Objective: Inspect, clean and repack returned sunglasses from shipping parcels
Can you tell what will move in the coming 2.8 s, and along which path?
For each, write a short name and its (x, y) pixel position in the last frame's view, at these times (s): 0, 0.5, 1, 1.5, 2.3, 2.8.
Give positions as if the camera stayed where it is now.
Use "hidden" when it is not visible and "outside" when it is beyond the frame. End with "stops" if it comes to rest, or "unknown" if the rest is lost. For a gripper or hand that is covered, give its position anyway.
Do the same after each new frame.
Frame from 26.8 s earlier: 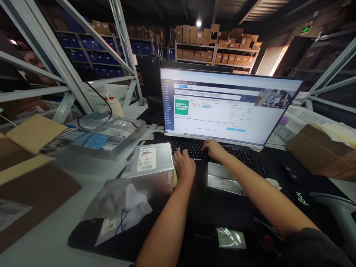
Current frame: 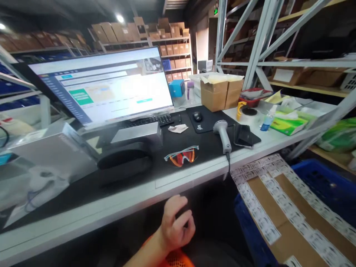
cardboard sheet with rows of white labels: (295, 215) (295, 215) (302, 211) (299, 211) (302, 209) (304, 210)

